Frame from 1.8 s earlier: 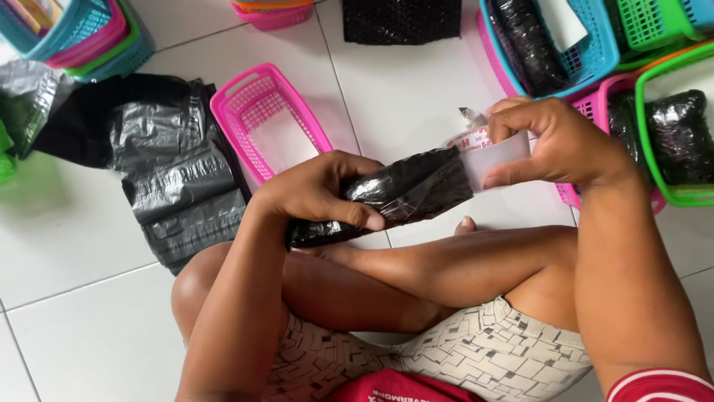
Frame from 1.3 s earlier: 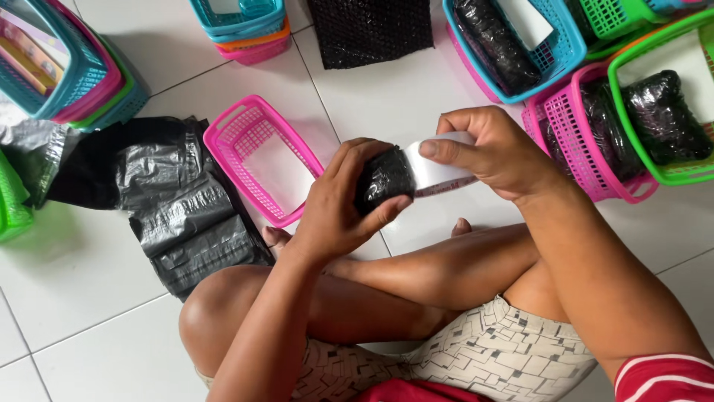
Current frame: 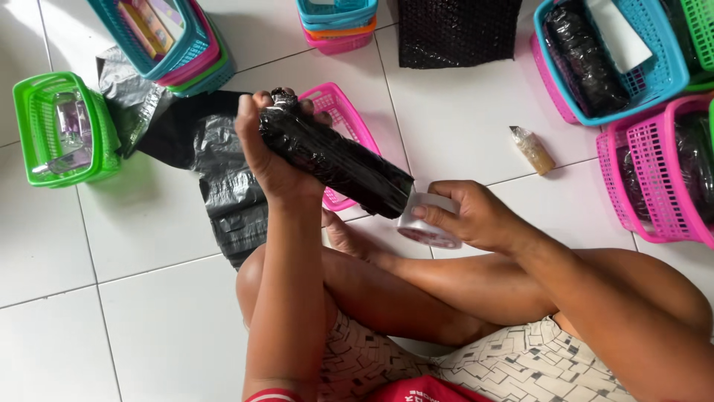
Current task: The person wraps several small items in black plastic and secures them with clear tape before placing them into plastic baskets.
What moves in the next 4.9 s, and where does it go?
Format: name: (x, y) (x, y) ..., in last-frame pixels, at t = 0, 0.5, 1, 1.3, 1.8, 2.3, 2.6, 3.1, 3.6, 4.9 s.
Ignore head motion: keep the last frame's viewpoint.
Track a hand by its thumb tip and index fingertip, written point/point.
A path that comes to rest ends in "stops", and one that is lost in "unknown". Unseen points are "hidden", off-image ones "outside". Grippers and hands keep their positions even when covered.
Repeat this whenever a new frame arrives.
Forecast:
black plastic-wrapped package: (335, 156) (456, 145) (434, 185) (442, 181) (425, 172) (395, 172) (354, 150) (399, 140) (453, 173) (447, 179)
roll of clear tape: (431, 219) (545, 160) (515, 188) (502, 185) (471, 186) (454, 180) (427, 200) (497, 165) (491, 157) (506, 162)
small tan cutter knife: (533, 151) (533, 151) (533, 151) (533, 151) (533, 151) (533, 151) (533, 151) hidden hidden (554, 116)
left hand: (251, 105)/(269, 103) (405, 152)/(422, 122) (461, 205)/(450, 170) (446, 187)/(440, 161) (452, 179)/(450, 140) (390, 136)/(395, 138) (319, 99)/(318, 117) (337, 111)/(335, 82) (464, 156)/(460, 132) (465, 171)/(460, 143)
right hand: (413, 205)/(426, 218) (539, 154)/(559, 164) (498, 197)/(531, 190) (481, 178)/(507, 186) (468, 145)/(480, 168) (462, 161)/(460, 179) (424, 194)/(431, 204) (486, 163)/(502, 171) (468, 158)/(493, 156) (542, 148)/(524, 144)

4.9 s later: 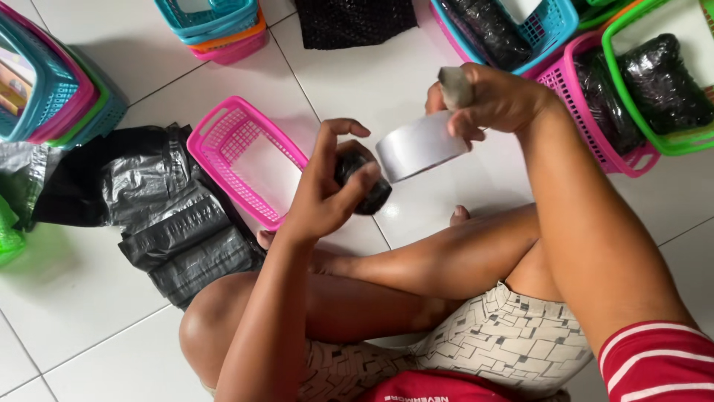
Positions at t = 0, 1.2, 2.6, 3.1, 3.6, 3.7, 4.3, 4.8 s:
black plastic-wrapped package: (363, 181) (354, 199) (308, 218) (292, 179) (291, 159) (298, 150) (311, 149) (324, 148)
roll of clear tape: (422, 146) (364, 101) (400, 142) (407, 137) stops
small tan cutter knife: (455, 88) (403, 181) (418, 99) (433, 73) (434, 117) (434, 125) stops
left hand: (378, 169)/(367, 140) (370, 212)/(372, 140) (347, 186)/(345, 145) (234, 98)/(285, 127) (198, 100)/(255, 108) (199, 108)/(256, 106) (300, 103)/(265, 72) (327, 116)/(281, 77)
right hand: (452, 123)/(439, 121) (420, 194)/(432, 184) (407, 137)/(410, 121) (425, 84)/(435, 94) (375, 114)/(373, 85) (331, 187)/(324, 119) (342, 135)/(329, 158) (343, 136)/(337, 158)

